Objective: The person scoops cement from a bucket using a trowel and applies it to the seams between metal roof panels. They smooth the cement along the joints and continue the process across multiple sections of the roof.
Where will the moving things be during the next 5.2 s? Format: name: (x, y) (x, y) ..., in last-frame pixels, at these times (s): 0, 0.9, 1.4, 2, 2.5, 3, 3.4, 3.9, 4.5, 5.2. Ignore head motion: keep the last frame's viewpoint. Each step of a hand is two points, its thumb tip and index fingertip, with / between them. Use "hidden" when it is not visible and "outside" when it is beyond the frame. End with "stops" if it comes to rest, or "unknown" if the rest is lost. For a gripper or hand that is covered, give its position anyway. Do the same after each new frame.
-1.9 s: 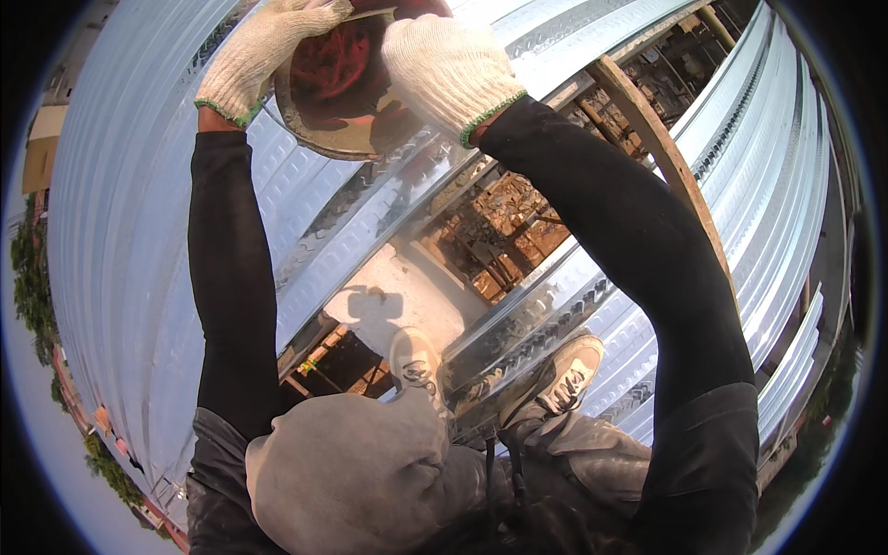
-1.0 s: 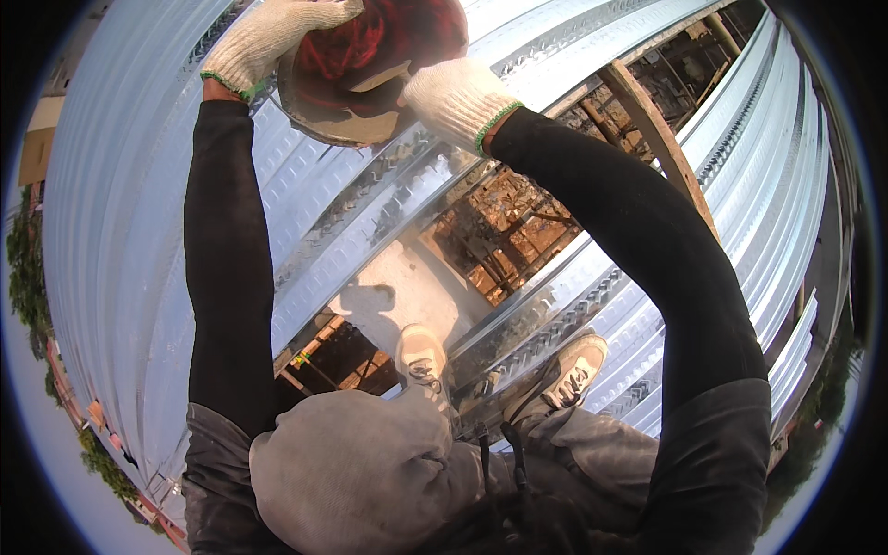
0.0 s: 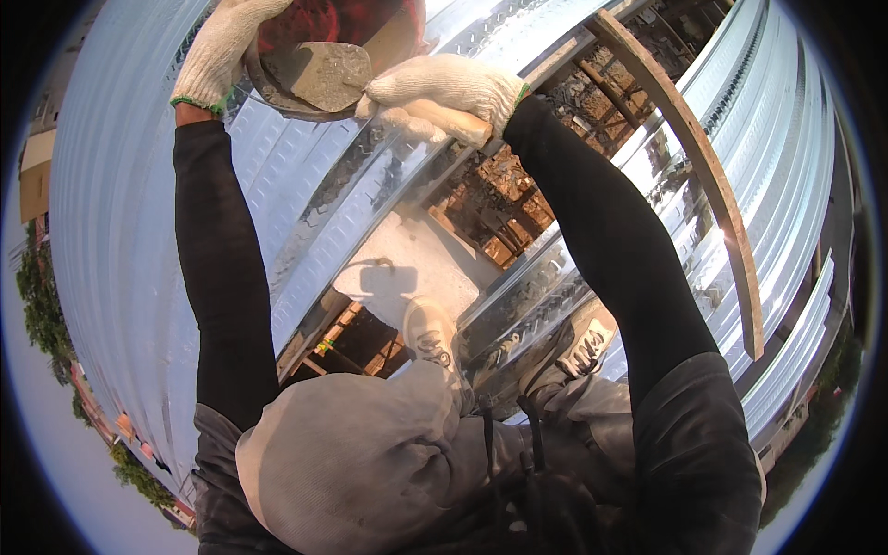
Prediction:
metal trowel: (350, 83) (487, 216) (456, 225) (566, 142) (658, 220) (529, 234) (521, 159) (448, 230) (450, 205) (476, 216)
near-empty red bucket: (337, 42) (277, 51) (226, 104) (153, 235) (144, 239) (174, 219) stops
left hand: outside (221, 65)/(213, 51) (211, 134)/(212, 130) (168, 251)/(164, 247) (202, 219)/(193, 211) (310, 207)/(266, 184) (310, 209)/(266, 175) (312, 212)/(265, 175) (312, 213)/(265, 177) (323, 209)/(275, 176)
right hand: (376, 91)/(375, 118) (467, 270)/(469, 270) (464, 258)/(466, 276) (573, 190)/(589, 204) (675, 275)/(681, 270) (549, 264)/(556, 265) (526, 190)/(521, 217) (459, 271)/(465, 265) (462, 241)/(474, 242) (519, 241)/(526, 236)

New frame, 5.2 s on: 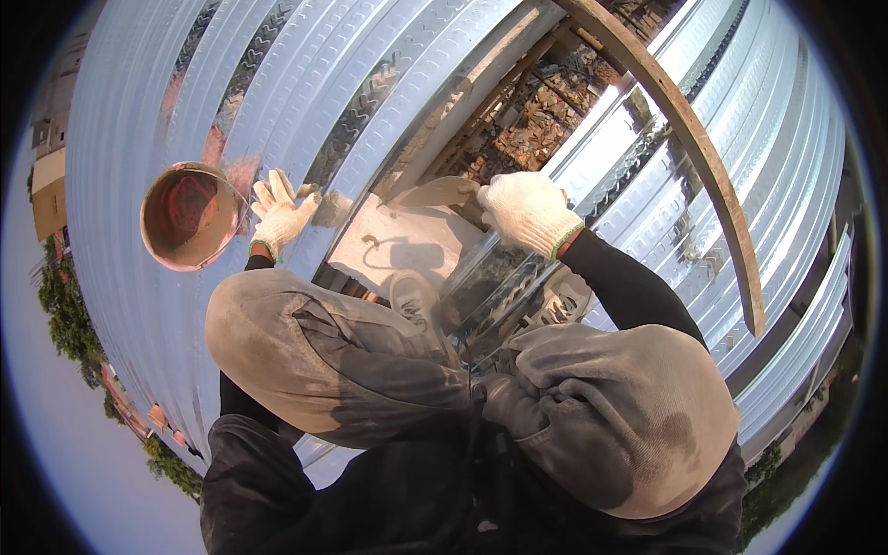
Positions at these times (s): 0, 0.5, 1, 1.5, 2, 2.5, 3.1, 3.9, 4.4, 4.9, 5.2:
metal trowel: (448, 191) (489, 122) (461, 97) (479, 83) (451, 100) (462, 106) (535, 138) (528, 148) hidden hidden hidden
right hand: (491, 211)/(500, 206) (515, 144)/(522, 139) (453, 141)/(462, 133) (484, 105)/(482, 124) (447, 117)/(462, 136) (462, 134)/(471, 143) (536, 183)/(543, 189) (534, 200)/(545, 201) (531, 202)/(539, 192) (541, 205)/(550, 193) (547, 207)/(555, 194)

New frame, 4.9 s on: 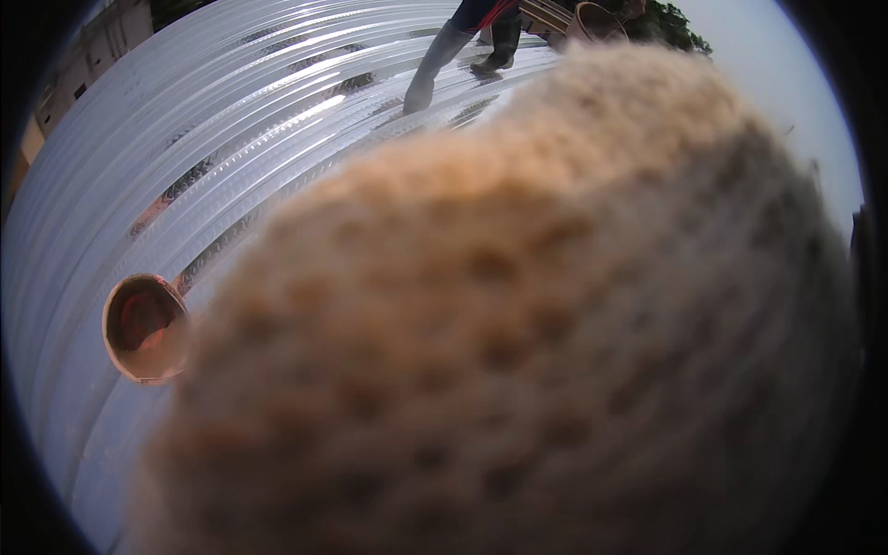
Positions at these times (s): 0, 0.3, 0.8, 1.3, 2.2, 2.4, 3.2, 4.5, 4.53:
metal trowel: hidden hidden (436, 354) (443, 361) (438, 251) (445, 259) hidden (600, 472) (600, 468)
red bucket full of cement: hidden hidden (273, 32) (273, 32) (305, 255) (311, 263) (590, 391) (577, 443) (578, 444)
left hand: (695, 452)/(730, 351) (706, 453)/(734, 360) (434, 407)/(427, 385) (226, 140)/(179, 129) (243, 212)/(256, 200) (235, 193)/(251, 195) (556, 255)/(544, 290) (601, 386)/(586, 380) (596, 378)/(581, 371)
right hand: (447, 401)/(452, 395) (451, 403)/(456, 395) (440, 399)/(445, 392) (444, 395)/(451, 392) (459, 301)/(462, 291) (459, 305)/(463, 295) (655, 410)/(648, 405) (596, 508)/(600, 509) (596, 500)/(601, 502)

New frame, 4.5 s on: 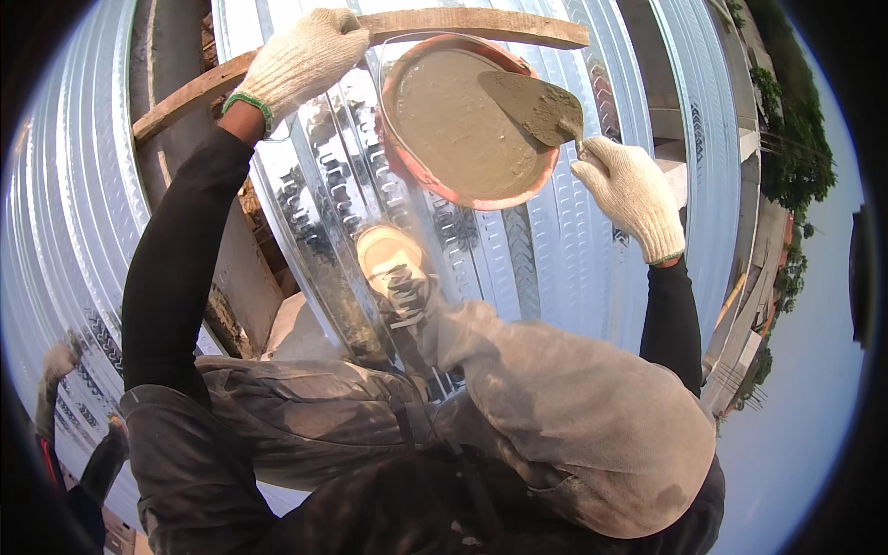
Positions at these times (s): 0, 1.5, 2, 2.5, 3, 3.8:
metal trowel: (544, 115) (498, 143) (444, 124) (229, 269) (207, 227) (192, 230)
left hand: (378, 32)/(362, 41) (211, 368)/(183, 366) (226, 366)/(195, 365) (227, 393)/(204, 398) stops
right hand: (578, 167)/(588, 159) (552, 175)/(542, 190) (508, 154)/(511, 168) (270, 253)/(314, 240) (232, 237)/(252, 244) (199, 279)/(208, 271)

